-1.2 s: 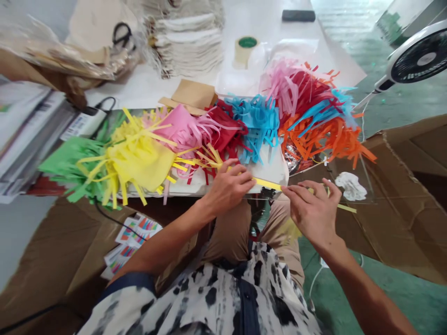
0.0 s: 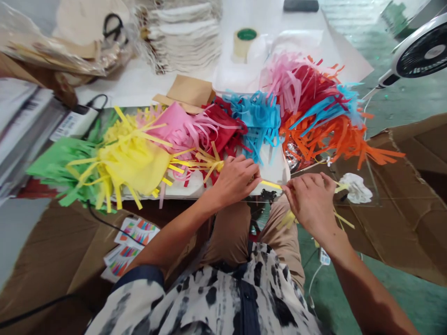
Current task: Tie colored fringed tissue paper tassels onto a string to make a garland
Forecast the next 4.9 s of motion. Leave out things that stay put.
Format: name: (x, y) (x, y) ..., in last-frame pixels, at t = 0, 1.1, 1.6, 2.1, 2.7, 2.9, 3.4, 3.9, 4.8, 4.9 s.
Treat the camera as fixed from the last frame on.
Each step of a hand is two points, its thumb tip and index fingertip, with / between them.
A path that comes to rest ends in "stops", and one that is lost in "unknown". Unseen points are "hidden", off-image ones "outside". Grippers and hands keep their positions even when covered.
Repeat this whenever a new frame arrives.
yellow fringed tissue paper tassel: (270, 185) (270, 202) (247, 232) (235, 230) (214, 211) (200, 196) (187, 185) (186, 194) (217, 207) (218, 208)
left hand: (260, 177)/(254, 178) (262, 211)/(270, 203) (268, 243)/(263, 224) (262, 218)/(253, 207) (227, 177)/(225, 176) (210, 163)/(212, 170) (189, 154)/(198, 159) (194, 167)/(198, 169) (233, 208)/(237, 205) (235, 208)/(239, 207)
right hand: (284, 185)/(289, 189) (281, 205)/(275, 199) (279, 207)/(267, 200) (260, 190)/(254, 196) (228, 162)/(222, 155) (233, 90)/(225, 85) (241, 89)/(241, 87) (197, 153)/(189, 149) (246, 198)/(246, 189) (247, 198)/(248, 195)

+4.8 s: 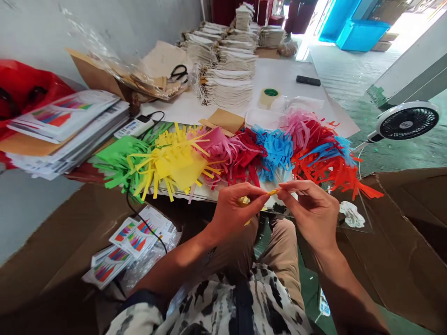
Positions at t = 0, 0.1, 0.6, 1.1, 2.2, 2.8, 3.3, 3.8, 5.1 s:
yellow fringed tissue paper tassel: (257, 197) (257, 198) (257, 200) (258, 204) (265, 200) (268, 200) (273, 199) (320, 90) (283, 121)
yellow fringed tissue paper tassel: (180, 163) (180, 163) (180, 163) (180, 163) (180, 163) (180, 163) (180, 163) (180, 163) (140, 118)
left hand: (271, 197)/(270, 198) (272, 198)/(271, 200) (275, 201)/(275, 198) (275, 201)/(274, 201) (280, 201)/(278, 199) (290, 203)/(287, 201) (283, 199)/(281, 205) (230, 175)/(231, 177) (59, 55)/(60, 59)
right hand: (279, 192)/(279, 187) (279, 193)/(280, 191) (279, 196)/(279, 194) (276, 200)/(278, 200) (283, 197)/(285, 194) (287, 197)/(284, 199) (277, 195)/(280, 207) (296, 126)/(298, 111) (217, 166)/(214, 140)

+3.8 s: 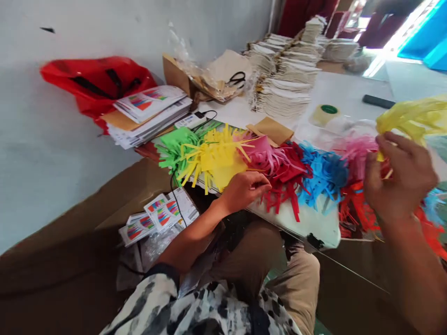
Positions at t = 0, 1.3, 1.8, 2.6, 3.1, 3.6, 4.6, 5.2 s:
yellow fringed tissue paper tassel: (413, 117) (341, 142) stops
yellow fringed tissue paper tassel: (223, 163) (205, 115) (306, 232) (325, 208) (378, 239) (355, 251) (326, 232) (320, 228)
left hand: (271, 187)/(270, 189) (172, 58)/(173, 61) (396, 212)/(388, 215) (232, 181)/(245, 178) (253, 168)/(260, 159) (327, 232)/(324, 233) (311, 243)/(314, 244) (303, 217)/(295, 218)
right hand: (366, 154)/(374, 137) (264, 176)/(270, 150) unknown

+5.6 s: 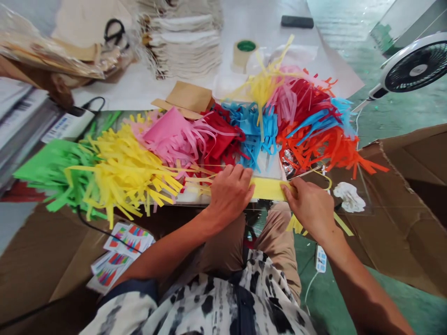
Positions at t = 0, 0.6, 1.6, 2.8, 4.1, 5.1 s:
yellow fringed tissue paper tassel: (267, 189) (277, 191) (275, 189) (268, 195) (273, 201) (260, 201)
left hand: (251, 182)/(250, 173) (260, 205)/(273, 201) (267, 198)/(267, 196) (249, 189)/(245, 189) (264, 215)/(268, 202) (242, 198)/(238, 199)
right hand: (283, 187)/(292, 191) (288, 214)/(280, 201) (284, 202)/(281, 193) (287, 194)/(291, 196) (281, 214)/(279, 202) (279, 200)/(283, 202)

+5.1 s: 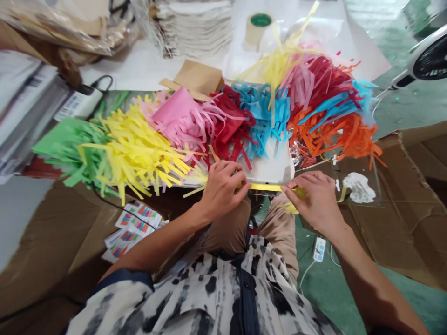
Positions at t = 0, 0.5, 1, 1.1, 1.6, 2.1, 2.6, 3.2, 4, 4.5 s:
yellow fringed tissue paper tassel: (266, 187) (280, 188) (264, 187) (263, 187) (268, 192) (267, 190) (267, 193) (259, 229) (252, 239) (246, 229)
left hand: (248, 183)/(244, 184) (257, 191)/(265, 188) (244, 191)/(252, 190) (245, 191)/(252, 190) (260, 194)/(254, 193) (252, 186)/(246, 185) (257, 199)/(263, 193) (278, 224)/(278, 210) (284, 221)/(267, 207) (277, 210)/(265, 200)
right hand: (286, 187)/(289, 189) (305, 191)/(299, 186) (282, 199)/(278, 190) (282, 197)/(279, 192) (284, 195)/(280, 196) (286, 193)/(286, 195) (278, 201)/(272, 194) (295, 207)/(289, 208) (279, 206)/(277, 206) (307, 190)/(297, 185)

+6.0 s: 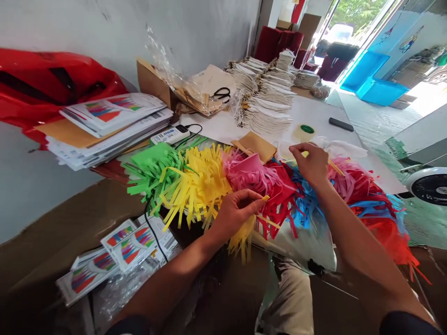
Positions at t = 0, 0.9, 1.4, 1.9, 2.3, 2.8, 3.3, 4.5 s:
yellow fringed tissue paper tassel: (244, 231) (283, 237) (294, 244) (307, 221) (400, 139) (326, 162) stops
left hand: (268, 202)/(264, 204) (302, 227)/(287, 220) (324, 245)/(313, 243) (304, 242)/(298, 231) (286, 236)/(284, 235) (247, 192)/(247, 193) (147, 157)/(143, 153) unknown
right hand: (291, 149)/(289, 151) (301, 222)/(297, 221) (325, 238)/(315, 227) (362, 206)/(345, 205) (366, 163)/(351, 155) (317, 205)/(307, 195) (284, 253)/(273, 242) (283, 237)/(273, 235)

